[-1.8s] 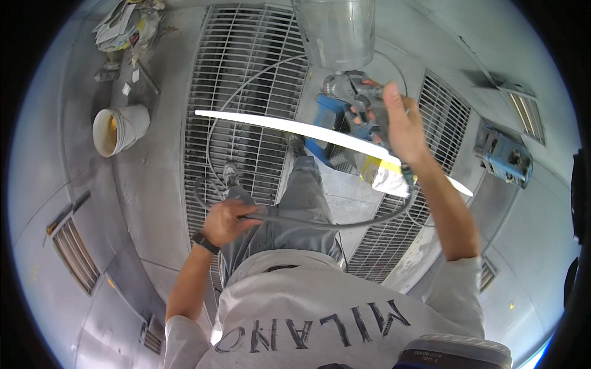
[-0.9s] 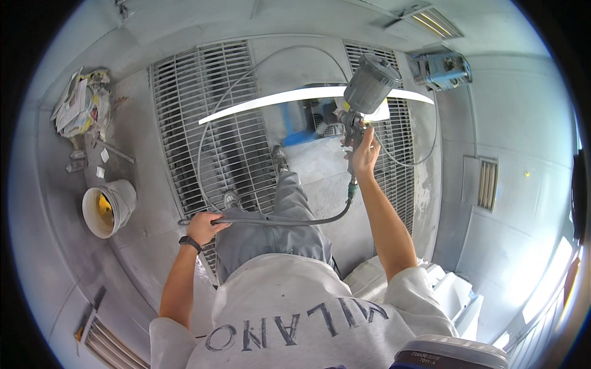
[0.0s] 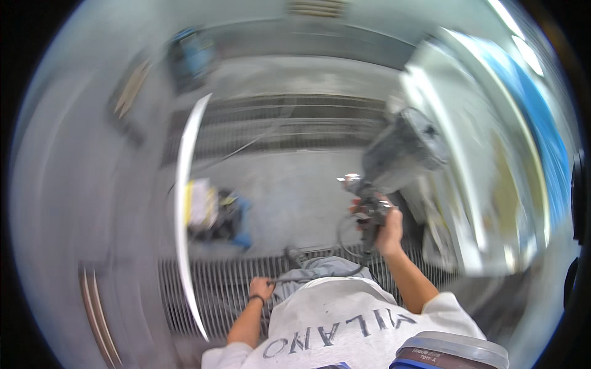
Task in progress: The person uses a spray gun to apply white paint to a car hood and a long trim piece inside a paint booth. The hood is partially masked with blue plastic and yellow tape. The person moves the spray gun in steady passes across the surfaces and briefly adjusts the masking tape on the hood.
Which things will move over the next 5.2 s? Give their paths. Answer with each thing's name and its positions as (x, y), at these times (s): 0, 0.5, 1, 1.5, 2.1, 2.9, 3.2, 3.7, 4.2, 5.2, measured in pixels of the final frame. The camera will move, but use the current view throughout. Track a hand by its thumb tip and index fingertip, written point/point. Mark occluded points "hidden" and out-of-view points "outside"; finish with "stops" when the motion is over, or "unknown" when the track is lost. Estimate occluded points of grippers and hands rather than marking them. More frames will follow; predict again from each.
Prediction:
gray spray gun with paint cup: (380, 181) (438, 238) (509, 229) (540, 246) (566, 150) (557, 135) (548, 124) (553, 149) (566, 204) (551, 142)
gray air hose: (319, 276) (322, 287) (346, 274) (406, 275) (475, 281) (490, 266) (485, 262) (482, 278) (479, 301) (481, 271)
left hand: (271, 285)/(268, 282) (287, 279)/(282, 276) (306, 256)/(300, 251) (381, 223)/(382, 219) (412, 218)/(407, 215) (422, 177)/(422, 176) (418, 166)/(419, 165) (422, 178)/(422, 177) (430, 197)/(430, 195) (415, 170)/(416, 170)
right hand: (394, 207)/(360, 196) (439, 257)/(428, 241) (514, 248)/(500, 228) (543, 265)/(534, 246) unknown

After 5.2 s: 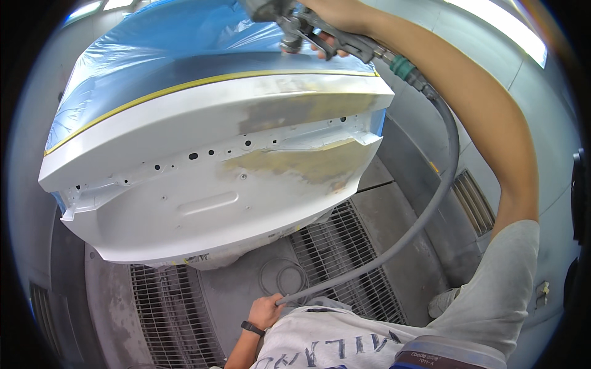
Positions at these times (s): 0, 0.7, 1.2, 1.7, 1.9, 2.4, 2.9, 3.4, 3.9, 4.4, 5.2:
gray spray gun with paint cup: (295, 20) (356, 42) (419, 63) (339, 43) (269, 38) (384, 70) (432, 100) (374, 112) (296, 126) (408, 124) (356, 151)
gray air hose: (417, 226) (427, 232) (427, 233) (415, 265) (396, 269) (382, 269) (367, 252) (330, 280) (299, 285) (331, 270) (300, 289)
left hand: (284, 305)/(282, 302) (293, 304)/(292, 300) (306, 294)/(304, 292) (283, 303)/(282, 299) (276, 306)/(276, 302) (270, 308)/(271, 302) (268, 299)/(266, 297) (240, 318)/(239, 314) (235, 327)/(234, 322) (252, 310)/(249, 308) (232, 324)/(230, 320)
right hand: outside/(306, 15) (374, 21)/(364, 51) (427, 55)/(426, 77) (350, 17)/(356, 46) outside/(287, 33) (422, 65)/(392, 85) (447, 107)/(428, 110) (402, 130)/(374, 120) (338, 148)/(306, 135) (431, 143)/(406, 131) (377, 174)/(352, 160)

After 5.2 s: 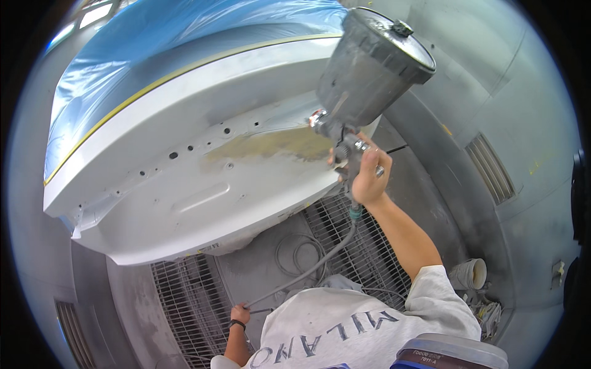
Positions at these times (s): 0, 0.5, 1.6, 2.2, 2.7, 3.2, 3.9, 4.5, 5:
gray spray gun with paint cup: (345, 125) (285, 140) (348, 129) (359, 119) (419, 94) (364, 97) (394, 93) (273, 127) (245, 163)
gray air hose: (314, 268) (282, 280) (243, 265) (267, 258) (343, 260) (330, 299) (331, 264) (305, 317) (289, 317)
left hand: (249, 308)/(247, 305) (240, 319)/(237, 317) (217, 311)/(211, 316) (228, 297)/(225, 299) (259, 277)/(259, 270) (238, 286)/(241, 282) (240, 291)/(242, 286) (222, 292)/(224, 290) (215, 294)/(219, 291)
right hand: (371, 151)/(343, 134) (315, 165)/(286, 147) (363, 149)/(328, 143) (376, 142)/(343, 140) (434, 99)/(415, 106) (380, 94)/(361, 115) (400, 85)/(389, 105) (283, 133)/(274, 158) (256, 183)/(257, 174)

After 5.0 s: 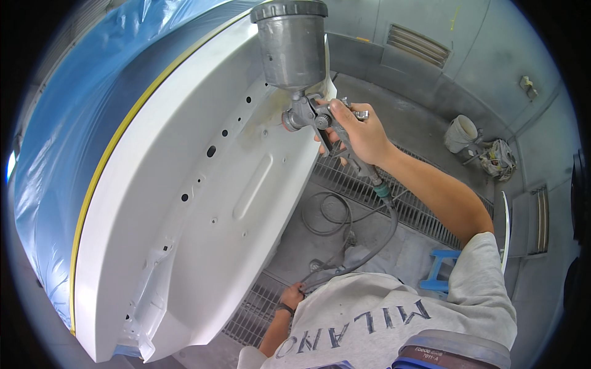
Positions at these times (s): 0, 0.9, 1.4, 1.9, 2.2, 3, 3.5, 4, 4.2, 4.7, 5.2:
gray spray gun with paint cup: (303, 100) (360, 35) (352, 64) (301, 138) (339, 89) (363, 50) (343, 116) (359, 83) (362, 71) (344, 105) (359, 81)
gray air hose: (374, 253) (383, 180) (368, 208) (351, 245) (356, 225) (356, 184) (356, 238) (360, 220) (359, 207) (357, 233) (365, 216)
left hand: (303, 291)/(303, 286) (341, 241)/(336, 241) (322, 273)/(317, 268) (310, 298)/(308, 294) (320, 278)/(315, 278) (337, 240)/(329, 246) (321, 289)/(317, 289) (329, 263)/(323, 265) (333, 250)/(326, 253) (328, 278)/(323, 278) (337, 263)/(330, 265)
right hand: (333, 99)/(312, 107) (376, 39)/(363, 40) (364, 73)/(354, 70) (330, 145)/(311, 140) (358, 98)/(343, 102) (368, 57)/(361, 59) (360, 124)/(348, 119) (371, 91)/(362, 90) (373, 78)/(364, 77) (363, 113)/(353, 111) (369, 88)/(361, 90)

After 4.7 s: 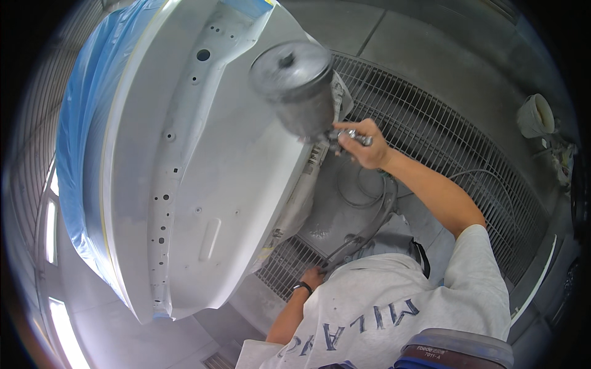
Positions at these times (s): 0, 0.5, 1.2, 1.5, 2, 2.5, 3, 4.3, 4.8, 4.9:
gray spray gun with paint cup: (312, 125) (352, 63) (341, 88) (366, 58) (391, 107) (425, 137) (413, 137) (350, 37) (332, 27) (334, 23)
gray air hose: (371, 231) (382, 217) (389, 226) (389, 212) (393, 240) (402, 243) (388, 241) (402, 159) (401, 143) (402, 140)
left hand: (324, 274)/(322, 271) (332, 265)/(328, 263) (334, 268)/(331, 264) (336, 264)/(333, 261) (326, 275)/(324, 272) (344, 269)/(338, 267) (338, 264)/(328, 269) (392, 204)/(388, 220) (408, 183)/(411, 199) (408, 181)/(410, 196)
right hand: (341, 137)/(331, 127) (368, 77)/(359, 77) (364, 96)/(355, 102) (381, 67)/(377, 76) (409, 117)/(394, 114) (452, 155)/(424, 143) (434, 149)/(412, 145) (371, 36)/(359, 45) (347, 19)/(336, 32) (349, 17)/(338, 29)

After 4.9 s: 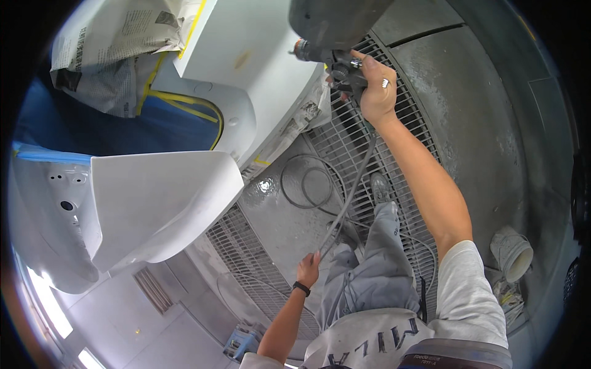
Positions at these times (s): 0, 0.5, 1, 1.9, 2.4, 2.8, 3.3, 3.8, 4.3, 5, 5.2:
gray spray gun with paint cup: (332, 48) (314, 88) (324, 77) (345, 47) (326, 161) (300, 214) (286, 191) (301, 168) (292, 192) (250, 215) (236, 227)
gray air hose: (349, 201) (350, 216) (350, 213) (351, 209) (316, 252) (285, 258) (283, 242) (294, 211) (293, 205) (270, 204) (265, 211)
left hand: (318, 253)/(315, 262) (320, 259)/(316, 269) (316, 259)/(312, 269) (314, 261)/(311, 269) (268, 276)/(264, 279) (239, 270)/(236, 270) (243, 254)/(240, 253) (250, 220)/(246, 220) (246, 213)/(242, 210) (226, 216)/(227, 215) (223, 217)/(224, 216)
right hand: (367, 56)/(336, 56) (347, 87)/(322, 89) (353, 83)/(334, 83) (373, 57)/(346, 60) (343, 177)/(331, 167) (308, 232)/(300, 217) (298, 207)/(286, 196) (310, 184)/(304, 170) (305, 204)/(293, 189) (259, 224)/(251, 210) (245, 234)/(236, 223)

